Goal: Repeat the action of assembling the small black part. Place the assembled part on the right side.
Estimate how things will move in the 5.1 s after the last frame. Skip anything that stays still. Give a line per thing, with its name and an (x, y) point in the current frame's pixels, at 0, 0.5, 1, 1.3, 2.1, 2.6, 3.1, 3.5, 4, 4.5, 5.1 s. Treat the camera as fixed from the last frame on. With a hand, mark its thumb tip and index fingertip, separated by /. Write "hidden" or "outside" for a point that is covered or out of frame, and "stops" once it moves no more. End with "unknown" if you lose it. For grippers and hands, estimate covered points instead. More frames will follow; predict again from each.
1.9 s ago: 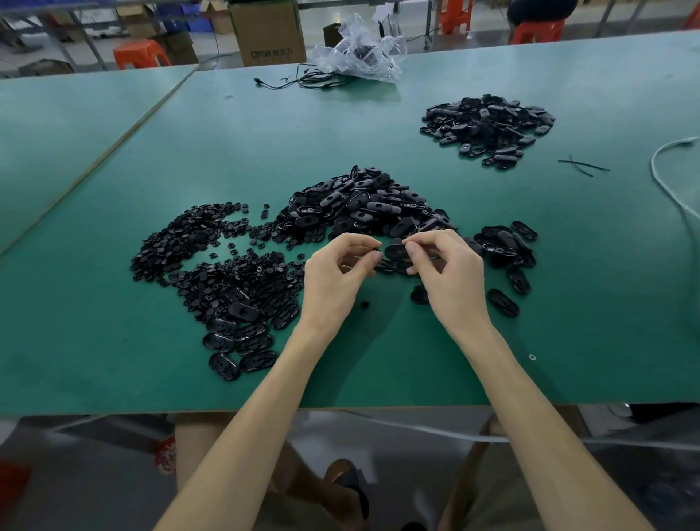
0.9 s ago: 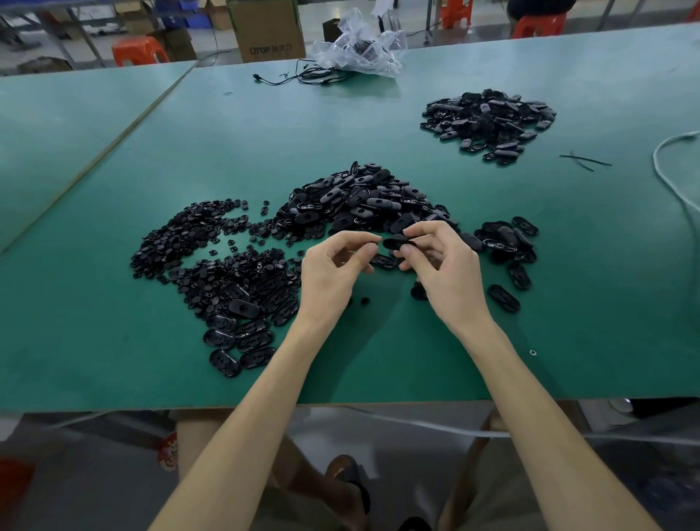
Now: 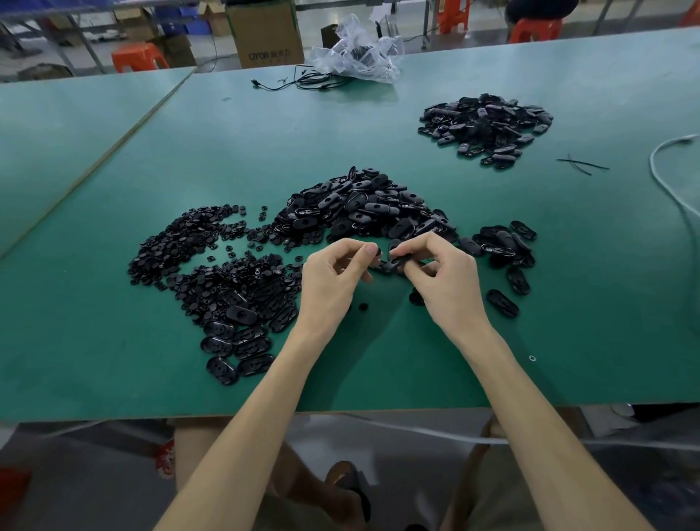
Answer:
black oval plastic shell: (400, 261) (398, 263) (390, 261) (386, 265) (383, 258) (372, 257) (381, 252) (385, 255) (386, 255) (379, 259) (389, 267)
small black plastic button: (378, 251) (390, 259) hidden hidden hidden hidden hidden hidden hidden hidden hidden
left hand: (371, 247)/(376, 257) (386, 257)/(392, 265) (372, 252)/(377, 254) (380, 259)/(381, 261) (367, 267)/(384, 241) (369, 256)/(359, 252) (371, 256)/(363, 259) (379, 262)/(368, 264) (381, 267)/(368, 265) (376, 263)/(367, 253) (382, 271)/(380, 264)
right hand: (410, 265)/(395, 254) (409, 265)/(393, 254) (401, 270)/(381, 251) (393, 266)/(388, 260) (401, 259)/(398, 257) (399, 255)/(397, 254) (393, 256)/(395, 255) (391, 262)/(391, 261) (394, 260)/(397, 263) (388, 264)/(388, 263) (397, 257)/(387, 251)

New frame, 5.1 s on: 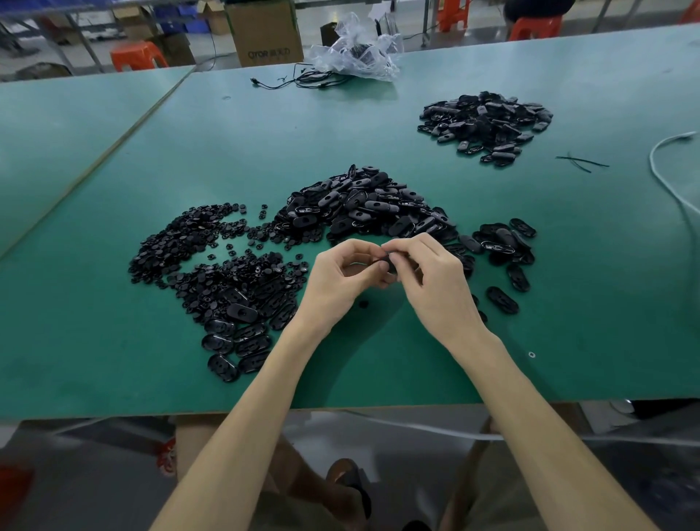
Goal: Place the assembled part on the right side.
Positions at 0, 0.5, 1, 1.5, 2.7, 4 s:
black oval plastic shell: (388, 264) (375, 267) (383, 265) (455, 218) hidden hidden
left hand: (382, 268)/(380, 261) (373, 274)/(379, 262) (378, 266)/(379, 256) (365, 255)/(373, 244) (376, 260)/(384, 262) (235, 239)/(249, 233)
right hand: (397, 254)/(387, 249) (387, 260)/(380, 254) (397, 262)/(384, 263) (459, 236)/(459, 211) (394, 265)/(390, 259) (398, 261)/(396, 254)

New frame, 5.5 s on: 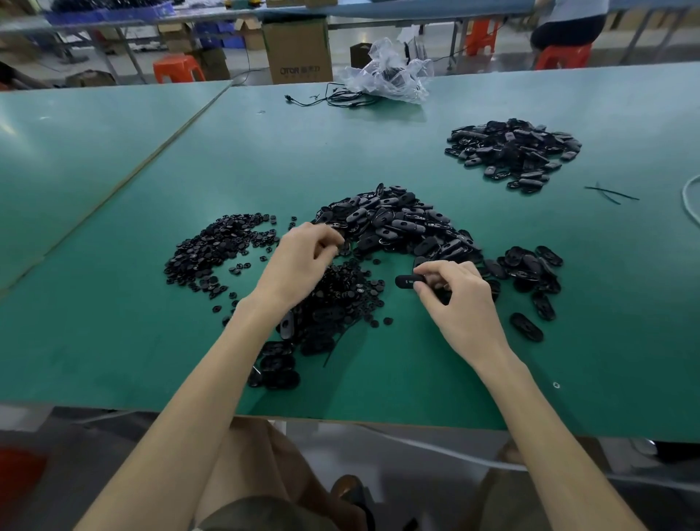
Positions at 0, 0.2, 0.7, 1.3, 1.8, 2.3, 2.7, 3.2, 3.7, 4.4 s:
black oval plastic shell: (410, 281) (409, 282) (410, 281) (413, 277) (416, 275) (422, 270) (419, 267) (414, 267) (412, 267) (413, 280)
left hand: (334, 247)/(341, 242) (354, 276)/(348, 268) (361, 257)/(358, 262) (400, 269)/(405, 267) (398, 261)/(400, 258) (402, 268)/(401, 256) (408, 275)/(398, 261) (413, 281)/(411, 272) (411, 277)/(414, 274) (420, 283)/(419, 287)

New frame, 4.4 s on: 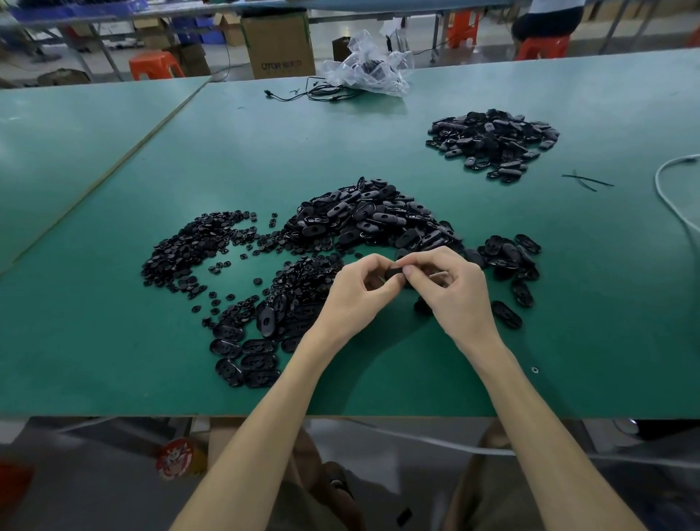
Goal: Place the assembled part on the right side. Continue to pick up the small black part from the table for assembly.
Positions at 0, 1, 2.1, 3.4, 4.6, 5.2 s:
black oval plastic shell: hidden hidden (417, 279) (413, 278) (406, 254) (403, 258)
left hand: (401, 275)/(400, 279) (390, 276)/(399, 274) (359, 265)/(375, 244) (363, 265)/(366, 262) (375, 263)/(379, 255) (385, 262)/(388, 260)
right hand: (409, 270)/(399, 264) (407, 268)/(400, 264) (475, 262)/(509, 236) (405, 281)/(410, 275) (414, 268)/(415, 255) (407, 269)/(414, 254)

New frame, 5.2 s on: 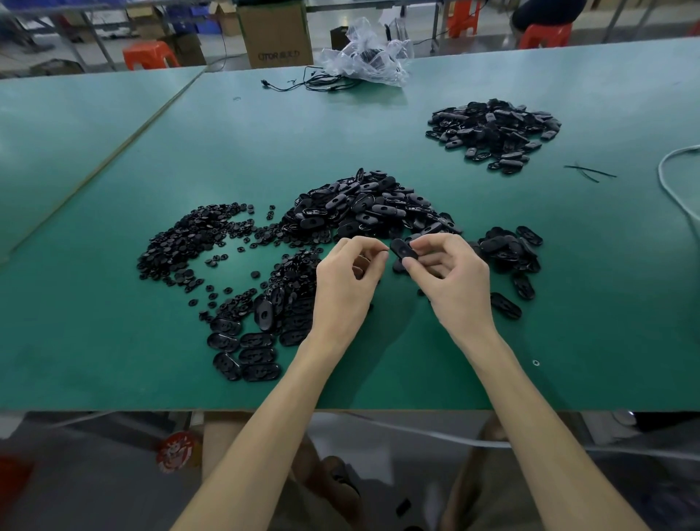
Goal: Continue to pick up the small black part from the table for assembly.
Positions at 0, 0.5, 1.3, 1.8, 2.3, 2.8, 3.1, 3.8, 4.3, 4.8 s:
black oval plastic shell: (402, 250) (408, 250) (398, 256) (399, 256) (398, 257) (394, 258) (394, 261) (392, 264) stops
left hand: (384, 255)/(387, 252) (381, 257)/(386, 252) (384, 257)/(384, 257) (389, 260)/(385, 263) (390, 261)/(388, 263) (394, 264)/(385, 241) (396, 270)/(395, 261) (392, 270)/(396, 265) stops
right hand: (407, 261)/(414, 246) (411, 260)/(416, 244) (398, 267)/(401, 250) (399, 267)/(400, 253) (398, 268)/(399, 254) (405, 266)/(398, 251) (408, 263)/(401, 251) (405, 264)/(402, 254) (405, 263)/(399, 253) (414, 265)/(398, 263)

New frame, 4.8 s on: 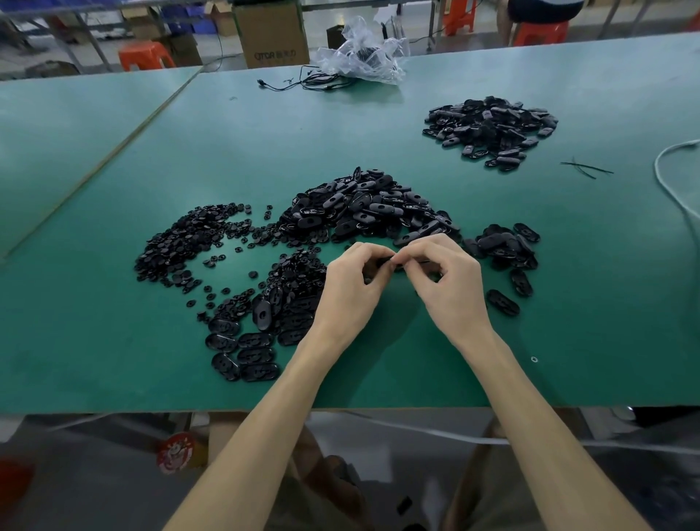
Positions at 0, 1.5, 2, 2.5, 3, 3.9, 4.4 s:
left hand: (388, 265)/(394, 259) (372, 266)/(377, 247) (338, 281)/(349, 246) (363, 260)/(364, 257) (367, 253)/(371, 248) stops
right hand: (412, 263)/(396, 262) (406, 263)/(401, 260) (409, 259)/(408, 256) (405, 258)/(405, 254) (405, 256)/(404, 247) (400, 263)/(398, 253) (400, 264)/(397, 254)

